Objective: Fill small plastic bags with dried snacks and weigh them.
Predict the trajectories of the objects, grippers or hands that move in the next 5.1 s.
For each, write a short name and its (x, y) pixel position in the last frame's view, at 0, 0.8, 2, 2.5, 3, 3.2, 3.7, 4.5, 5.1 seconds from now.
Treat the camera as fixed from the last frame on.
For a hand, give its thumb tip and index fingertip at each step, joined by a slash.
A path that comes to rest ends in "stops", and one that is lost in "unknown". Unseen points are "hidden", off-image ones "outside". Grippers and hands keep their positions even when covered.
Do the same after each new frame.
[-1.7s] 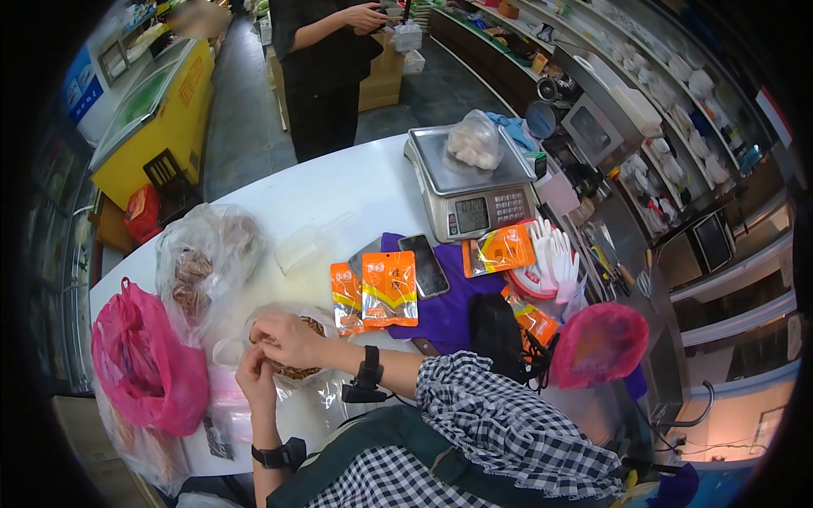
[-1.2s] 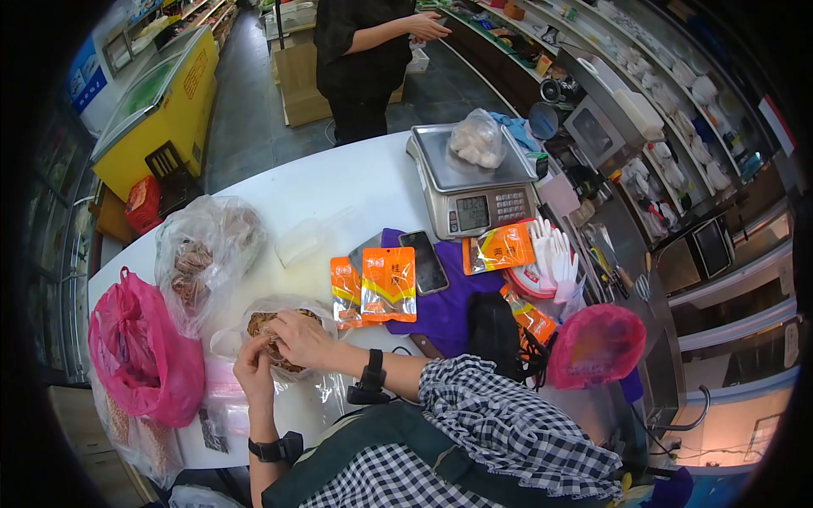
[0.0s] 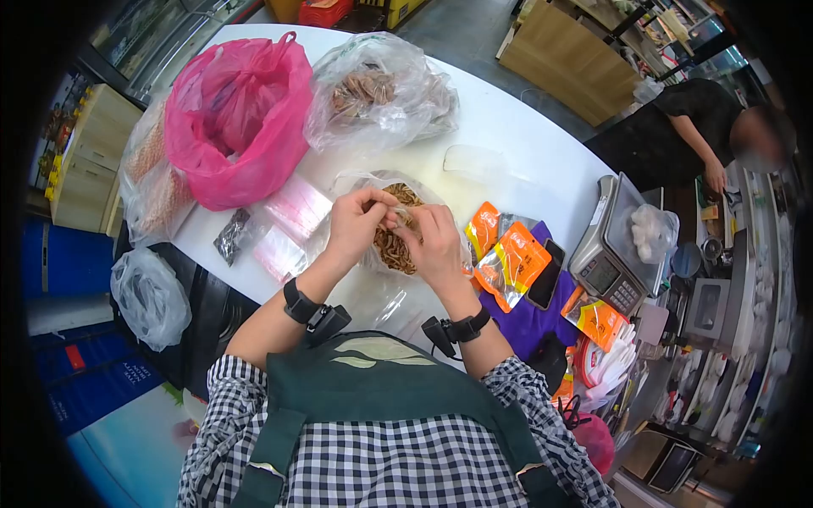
small clear zip bag of dried snacks: (395, 222) (400, 237) (392, 247) (394, 248) (394, 247) stops
left hand: (385, 204)/(395, 203) (394, 217)/(405, 219) (387, 222)/(387, 224) (392, 223)/(392, 225) (393, 228)/(396, 227) (384, 222)/(386, 224) (389, 226)/(392, 228) (381, 225)/(383, 228) (379, 220)/(383, 224)
right hand: (404, 230)/(411, 212) (414, 226)/(420, 225) (393, 225)/(397, 226) (398, 226)/(402, 223) (399, 232)/(404, 230) (398, 243)/(405, 240) (394, 232)/(398, 232) (409, 243)/(414, 240) (393, 234)/(398, 232)

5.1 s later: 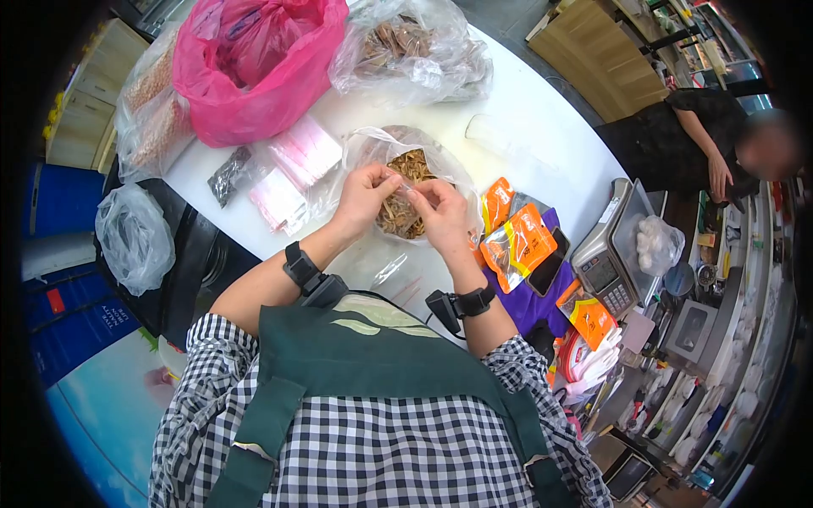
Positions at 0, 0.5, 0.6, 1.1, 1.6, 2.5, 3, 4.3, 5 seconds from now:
small clear zip bag of dried snacks: (400, 207) (399, 212) (400, 211) (414, 204) (428, 197) (396, 52) hidden hidden hidden
left hand: (396, 177)/(399, 182) (395, 185)/(393, 189) (395, 182)/(393, 186) (398, 159)/(401, 166) (424, 184)/(419, 180) (357, 203)/(371, 183) (360, 195)/(364, 168) (335, 234)/(341, 231) (307, 186)/(303, 183)
right hand: (409, 194)/(414, 193) (412, 198)/(417, 200) (418, 199)/(422, 201) (452, 172)/(443, 180) (469, 165)/(462, 177) (404, 55)/(416, 55) (417, 197)/(419, 195) (390, 221)/(390, 212) (371, 219)/(377, 226)

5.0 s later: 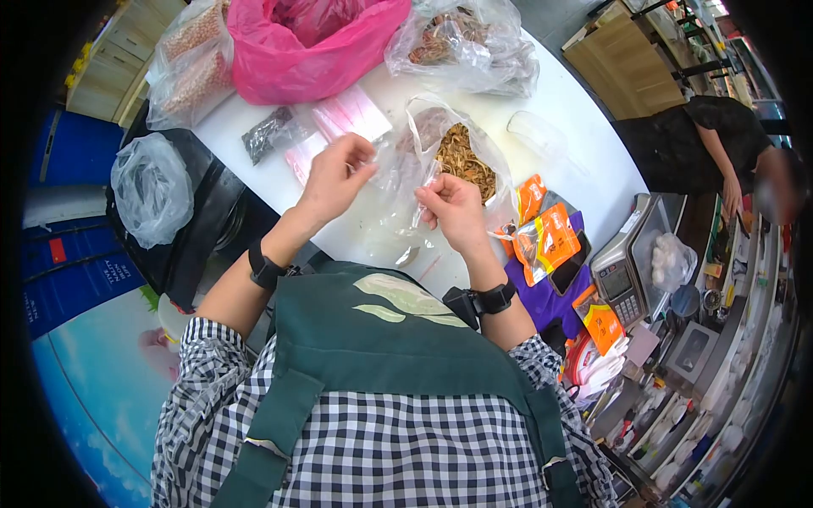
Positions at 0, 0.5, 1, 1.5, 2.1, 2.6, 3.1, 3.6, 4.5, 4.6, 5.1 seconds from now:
small clear zip bag with red seal line: (413, 197) (407, 202) (407, 193) (402, 190) (403, 179) (417, 195) (463, 190) (431, 163) (416, 146) (416, 148) (440, 152)
left hand: (359, 148)/(353, 146) (403, 174)/(399, 183) (403, 173)/(401, 185) (398, 177)/(394, 188) (381, 171)/(387, 149) (385, 185)/(408, 185) (457, 179)/(474, 177) (403, 154)/(423, 140) (390, 144)/(417, 114) (392, 148)/(416, 119) (414, 157)/(440, 133)
right hand: (419, 191)/(424, 199) (403, 193)/(407, 199) (406, 186)/(409, 195) (403, 182)/(404, 187) (416, 180)/(422, 182) (440, 178)/(443, 179) (437, 206)/(434, 190) (489, 201)/(501, 160) (436, 190)/(423, 172) (442, 192)/(430, 172) (467, 191)/(469, 153)

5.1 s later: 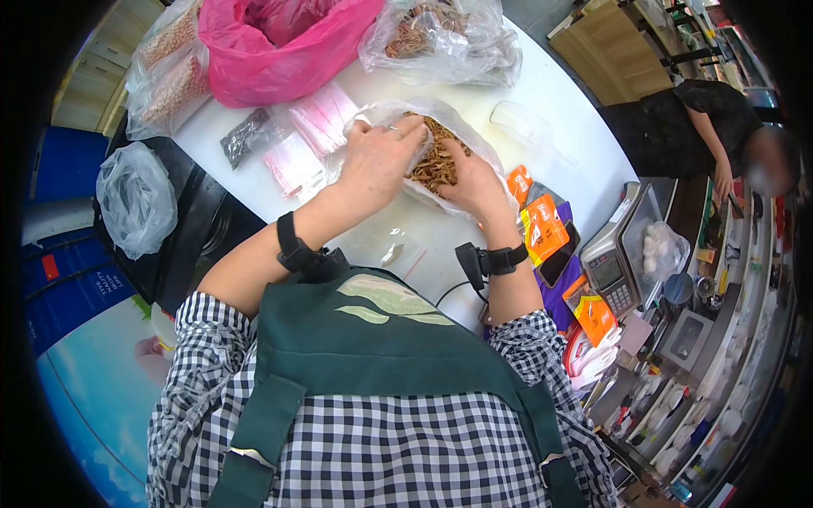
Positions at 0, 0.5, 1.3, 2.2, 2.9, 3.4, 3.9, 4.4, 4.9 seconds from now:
small clear zip bag with red seal line: (418, 149) (437, 170) (432, 159) (436, 160) (439, 160) (432, 159) (440, 150) (436, 156) (440, 160)
left hand: (391, 155)/(418, 129) (419, 171)/(444, 158) (420, 165)/(437, 143) (428, 163)/(440, 139) (430, 167)/(451, 140) (427, 163)/(443, 135) (427, 155)/(445, 134) (416, 154)/(422, 154) (425, 156)/(442, 149)
right hand: (449, 187)/(450, 147) (435, 188)/(430, 157) (445, 171)/(450, 151) (443, 164)/(448, 147) (445, 163)/(447, 154) (435, 156)/(437, 145) (444, 159)/(450, 158) (449, 160)/(445, 154) (425, 201)/(435, 156)

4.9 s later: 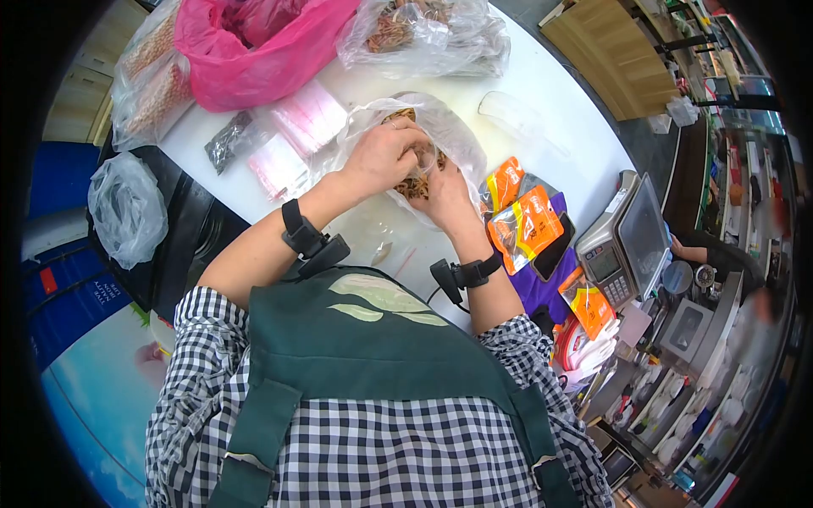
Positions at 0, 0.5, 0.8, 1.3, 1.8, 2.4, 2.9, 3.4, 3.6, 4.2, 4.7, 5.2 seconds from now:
small clear zip bag with red seal line: (423, 156) (425, 154) (427, 150) (422, 151) (420, 152) (423, 150) (421, 148) (415, 153) (416, 152) (410, 148) (410, 145) (408, 151)
left hand: (407, 153)/(425, 144) (407, 152)/(425, 133) (412, 154)/(426, 136) (414, 158)/(428, 128) (415, 156)/(428, 127) (407, 153)/(423, 125) (409, 141)/(428, 124) (403, 139)/(411, 120) (401, 141)/(408, 122) (384, 139)/(411, 127) (385, 134)/(410, 121) (386, 138)/(411, 129)
right hand: (412, 198)/(420, 152) (443, 185)/(435, 163) (450, 165)/(453, 145) (429, 157)/(438, 136) (428, 154)/(426, 137) (435, 152)/(438, 156) (437, 152)/(440, 157) (436, 156)/(439, 161) (439, 155)/(441, 159) (432, 166)/(447, 158) (413, 196)/(439, 144) (422, 193)/(414, 145)

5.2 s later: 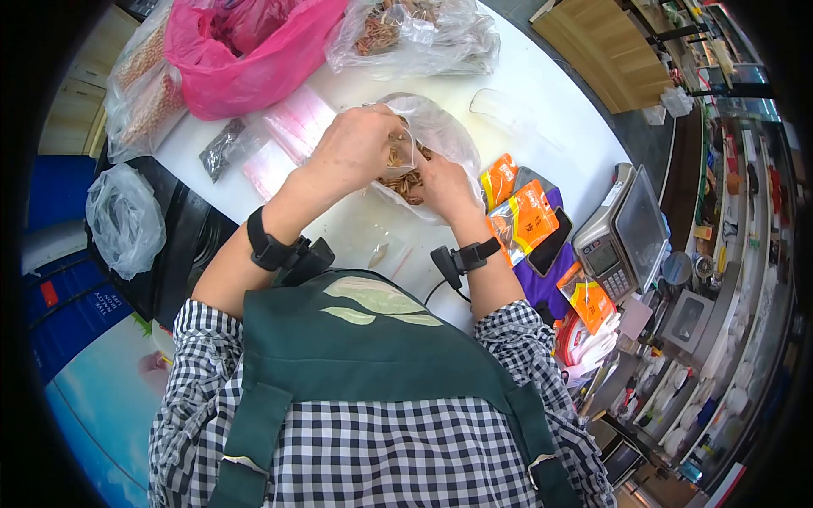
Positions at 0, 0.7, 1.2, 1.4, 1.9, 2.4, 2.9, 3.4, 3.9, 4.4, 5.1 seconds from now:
small clear zip bag with red seal line: (399, 152) (412, 149) (424, 147) (422, 148) (414, 147) (399, 154) (400, 158) (402, 157) (407, 151) (416, 149) (391, 130)
left hand: (377, 140)/(401, 131) (394, 140)/(410, 128) (411, 144)/(424, 124) (416, 153)/(428, 134) (411, 152)/(425, 126) (380, 150)/(403, 135) (382, 152)/(399, 140) (385, 151)/(401, 138) (389, 146)/(406, 129) (404, 150)/(424, 127) (367, 138)/(386, 112)
right hand: (416, 193)/(407, 146) (435, 177)/(426, 159) (453, 143)/(455, 128) (432, 149)/(430, 133) (425, 155)/(420, 143) (418, 190)/(424, 149) (412, 202)/(414, 160) (413, 194)/(409, 162) (437, 168)/(436, 153) (420, 154)/(422, 130) (416, 143)/(416, 141)

